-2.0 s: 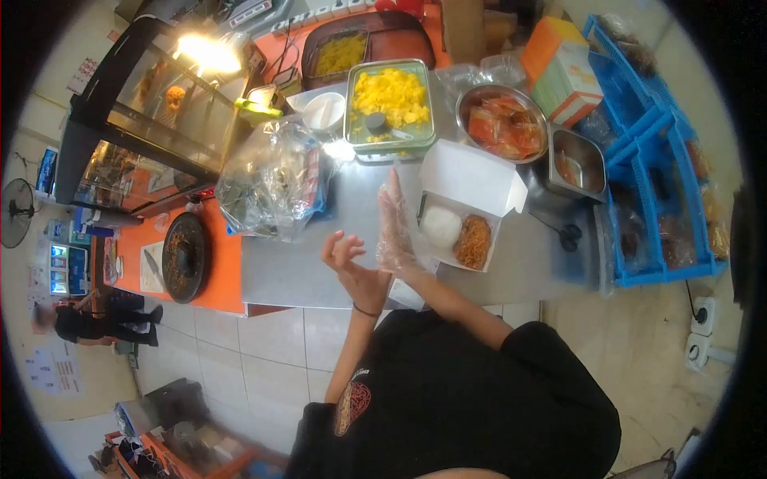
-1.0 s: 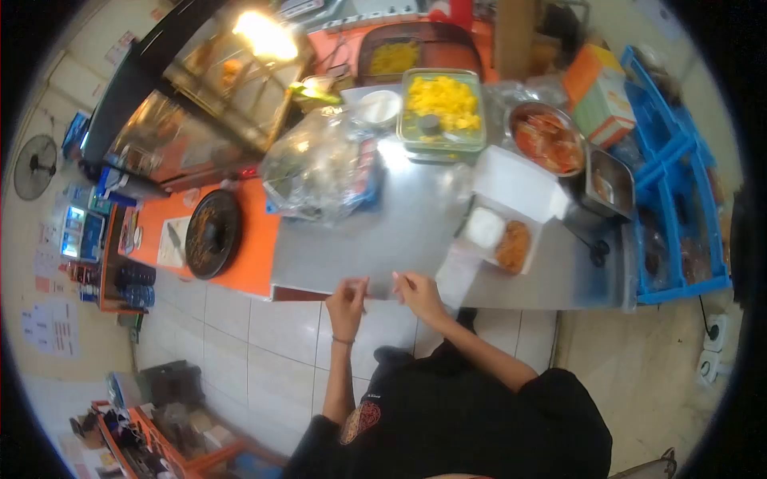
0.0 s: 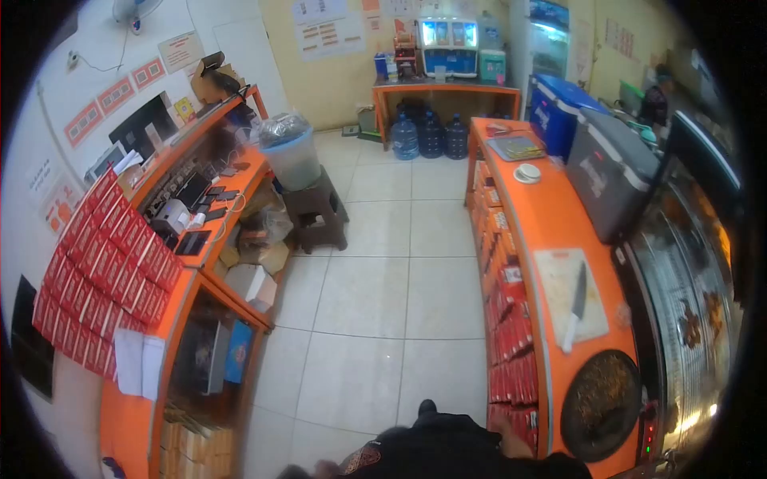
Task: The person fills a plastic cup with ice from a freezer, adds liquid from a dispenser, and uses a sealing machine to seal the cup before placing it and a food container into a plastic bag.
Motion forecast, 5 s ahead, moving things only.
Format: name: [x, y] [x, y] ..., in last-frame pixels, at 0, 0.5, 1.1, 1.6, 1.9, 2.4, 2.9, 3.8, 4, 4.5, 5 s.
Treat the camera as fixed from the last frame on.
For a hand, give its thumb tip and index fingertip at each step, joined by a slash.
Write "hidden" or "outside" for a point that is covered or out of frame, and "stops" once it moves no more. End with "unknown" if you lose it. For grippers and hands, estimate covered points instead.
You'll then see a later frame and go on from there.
left hand: [340, 461]/[337, 456] [347, 308]/[346, 315] [348, 158]/[348, 162] [346, 143]/[345, 147] [353, 104]/[353, 107] [373, 77]/[374, 78] [388, 75]/[387, 78] [384, 54]/[386, 54] [384, 55]/[386, 54] [387, 52]/[388, 52] [386, 45]/[387, 45]
right hand: [492, 413]/[493, 416] [423, 228]/[419, 221] [431, 201]/[433, 202] [379, 91]/[381, 90] [385, 63]/[388, 59] [385, 56]/[386, 52] [392, 58]/[397, 55] [406, 64]/[409, 66] stops

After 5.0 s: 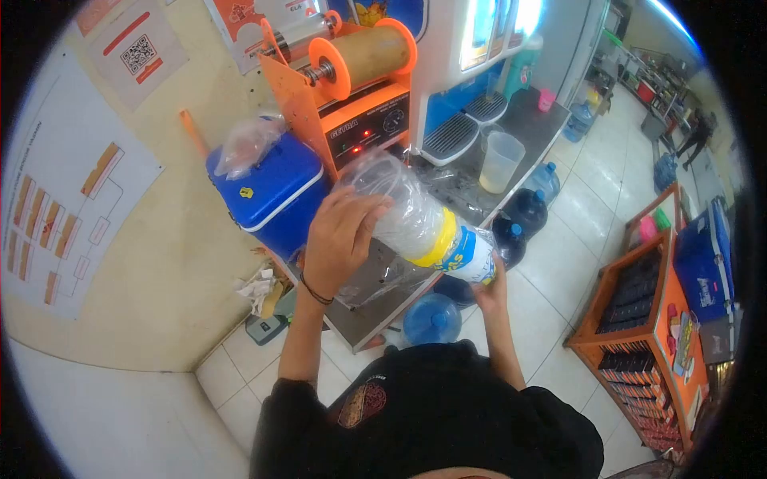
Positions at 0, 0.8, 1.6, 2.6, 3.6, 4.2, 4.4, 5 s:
sleeve of plastic cups with blue and yellow label: [431, 234] [457, 210] [336, 222] [589, 217] hidden hidden hidden hidden
clear plastic cup: [378, 186] [355, 262] [364, 307] [620, 289] hidden [626, 133] [651, 131] [687, 165]
left hand: [379, 207]/[382, 196] [381, 220]/[351, 164] [365, 271]/[365, 279] [617, 279]/[609, 269] [608, 165]/[599, 166] [632, 139]/[623, 136] [656, 137]/[650, 133] [669, 155]/[664, 153]
right hand: [495, 250]/[484, 244] [484, 250]/[466, 240] [330, 228]/[333, 195] [633, 281]/[631, 264] [646, 237]/[643, 241] [675, 159]/[673, 160] [682, 163]/[681, 166] [706, 178]/[705, 180]

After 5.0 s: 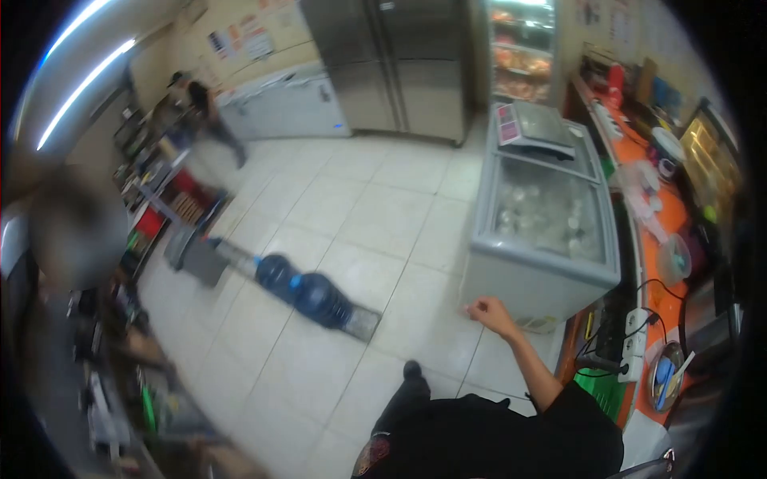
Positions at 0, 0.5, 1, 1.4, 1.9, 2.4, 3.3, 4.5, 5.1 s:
clear plastic cup: [363, 350] [357, 181] [381, 140] [395, 118] [408, 127] [415, 126] [443, 105] [547, 103] [547, 104]
sliding glass freezer lid: [542, 144] [542, 144] [542, 144] [536, 141] [539, 149] [554, 194] [551, 209] stops
metal ice scoop: hidden hidden hidden hidden hidden [528, 120] [528, 120] [548, 170] [549, 160]
left hand: [372, 451]/[363, 454] [368, 174]/[359, 177] [374, 181]/[379, 181] [397, 120]/[401, 118] [409, 119]/[406, 126] [419, 119]/[416, 126] [450, 102]/[446, 107] [546, 112]/[551, 98] [547, 113]/[552, 100]
right hand: [467, 307]/[472, 310] [472, 168]/[472, 172] [497, 77]/[498, 77] [538, 105]/[539, 106] [541, 112]/[543, 114] [547, 141]/[548, 143] [524, 115]/[527, 117] [543, 164]/[543, 171] [544, 155]/[547, 158]

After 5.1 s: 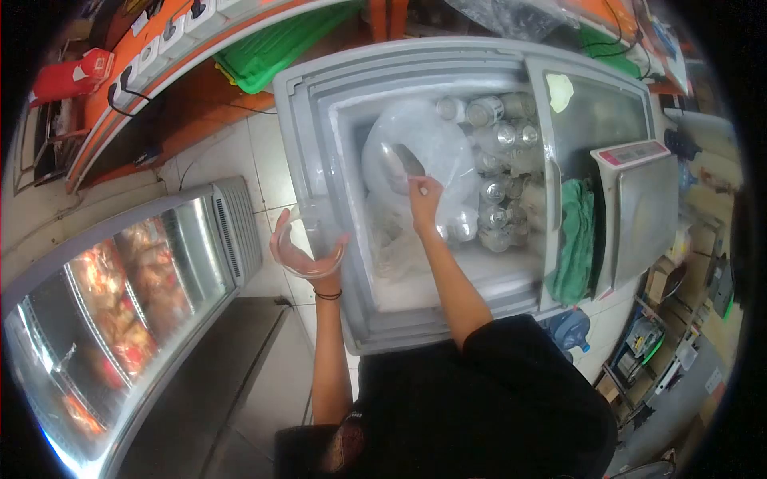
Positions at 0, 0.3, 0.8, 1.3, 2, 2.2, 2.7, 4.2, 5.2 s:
metal ice scoop: [401, 166] [392, 161] [433, 150] [429, 146] [449, 119] [439, 110] [454, 109] [434, 151] [420, 149]
left hand: [352, 227]/[273, 226] [357, 227]/[281, 223] [356, 227]/[293, 217] [354, 228]/[286, 217] [351, 227]/[289, 216] [354, 226]/[289, 214] [354, 226]/[289, 213] [352, 225]/[293, 210] [358, 228]/[300, 212]
right hand: [406, 182]/[414, 176] [403, 174]/[412, 171] [429, 169]/[452, 154] [437, 165]/[457, 141] [460, 135]/[442, 108] [451, 123]/[432, 98] [465, 118]/[443, 97] [462, 145]/[456, 124] [445, 143]/[436, 126]

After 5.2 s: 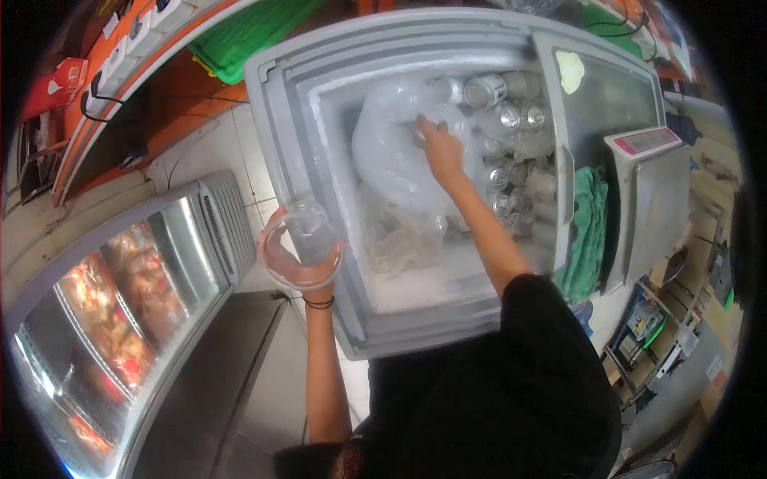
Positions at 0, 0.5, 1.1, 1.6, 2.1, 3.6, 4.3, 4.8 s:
metal ice scoop: [416, 134] [443, 118] [433, 133] [444, 147] [471, 145] [420, 140] [421, 182] [433, 183]
left hand: [347, 233]/[278, 218] [345, 234]/[263, 223] [348, 233]/[265, 218] [347, 236]/[261, 222] [350, 234]/[261, 221] [351, 234]/[263, 223] [348, 233]/[260, 222] [342, 230]/[268, 218]
right hand: [443, 127]/[433, 108] [461, 122]/[452, 103] [450, 125]/[443, 114] [468, 142]/[460, 128] [482, 148]/[473, 130] [443, 153]/[435, 129] [447, 180]/[430, 161] [442, 162]/[428, 162]

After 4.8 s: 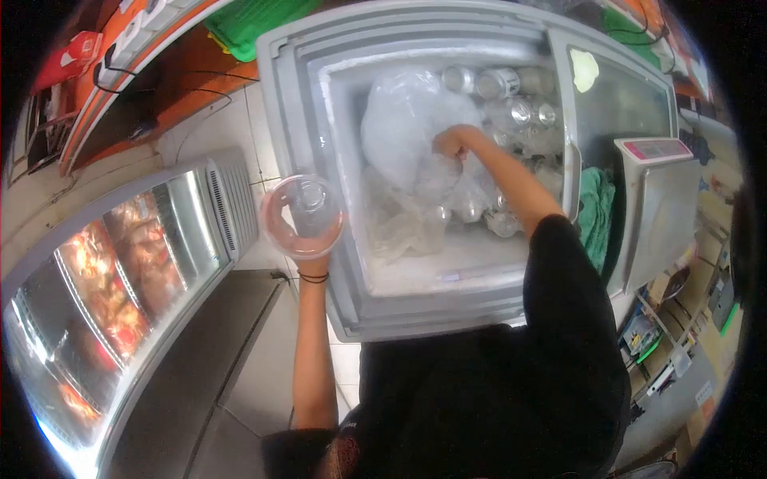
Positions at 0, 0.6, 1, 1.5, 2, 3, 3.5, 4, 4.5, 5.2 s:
clear plastic cup: [304, 214] [321, 215] [393, 195] [331, 239] [330, 233] [322, 233] [327, 234] [330, 233] [329, 228] [329, 226]
metal ice scoop: [439, 171] [453, 118] [430, 186] [417, 124] [439, 175] [438, 179] [443, 132] [344, 187] [452, 162] [426, 149]
left hand: [340, 206]/[267, 189] [352, 209]/[283, 185] [424, 200]/[358, 158] [368, 240]/[303, 208] [362, 236]/[304, 203] [355, 233]/[302, 205] [358, 236]/[305, 207] [360, 237]/[308, 209] [361, 234]/[306, 204] [358, 231]/[308, 203]
right hand: [449, 151]/[436, 150] [478, 109]/[464, 79] [518, 175]/[483, 120] [446, 124]/[428, 109] [451, 157]/[441, 155] [450, 157]/[428, 150] [461, 114]/[436, 97] [418, 150]/[365, 130] [441, 137]/[441, 134] [417, 143]/[418, 143]

